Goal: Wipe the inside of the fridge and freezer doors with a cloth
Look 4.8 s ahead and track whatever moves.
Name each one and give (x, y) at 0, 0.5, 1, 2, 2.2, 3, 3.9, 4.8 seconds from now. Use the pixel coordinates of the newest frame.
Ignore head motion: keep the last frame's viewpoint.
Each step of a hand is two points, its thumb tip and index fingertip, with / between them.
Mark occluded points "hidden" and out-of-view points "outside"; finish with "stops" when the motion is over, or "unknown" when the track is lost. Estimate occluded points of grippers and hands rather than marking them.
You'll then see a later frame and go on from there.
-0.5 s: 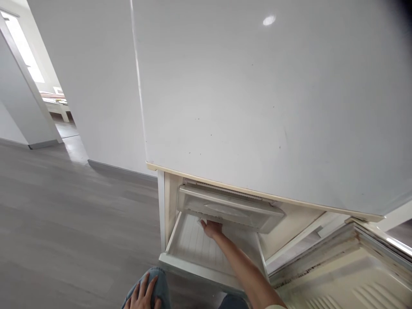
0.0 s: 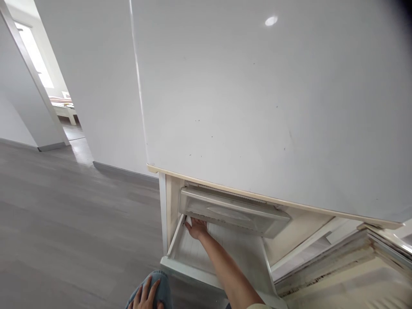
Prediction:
white cloth: (189, 221) (206, 226) (229, 231) (201, 229) (201, 229) (230, 244) (199, 233) (183, 254)
right hand: (186, 221)/(190, 216) (204, 227)/(206, 221) (228, 236)/(231, 230) (185, 233)/(189, 220) (182, 235)/(186, 222) (233, 272)/(225, 248) (195, 259)/(192, 237) (176, 258)/(177, 264)

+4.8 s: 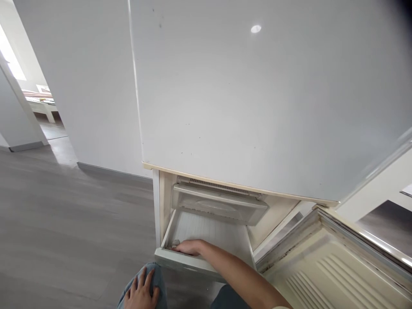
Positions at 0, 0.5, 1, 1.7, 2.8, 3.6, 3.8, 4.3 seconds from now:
white cloth: (176, 245) (188, 249) (201, 254) (212, 258) (235, 247) (234, 228) (232, 232) (239, 237)
translucent plastic freezer drawer: (207, 243) (207, 243) (207, 243) (207, 243) (211, 235) (210, 223) stops

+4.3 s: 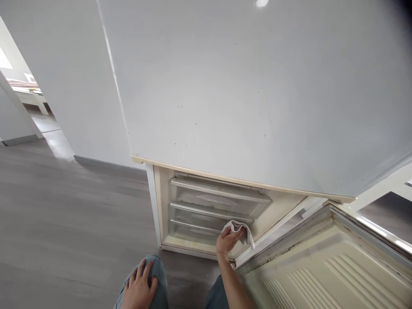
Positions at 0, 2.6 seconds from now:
white cloth: (239, 230) (221, 230)
right hand: (228, 227)/(242, 225) (217, 234)/(218, 225)

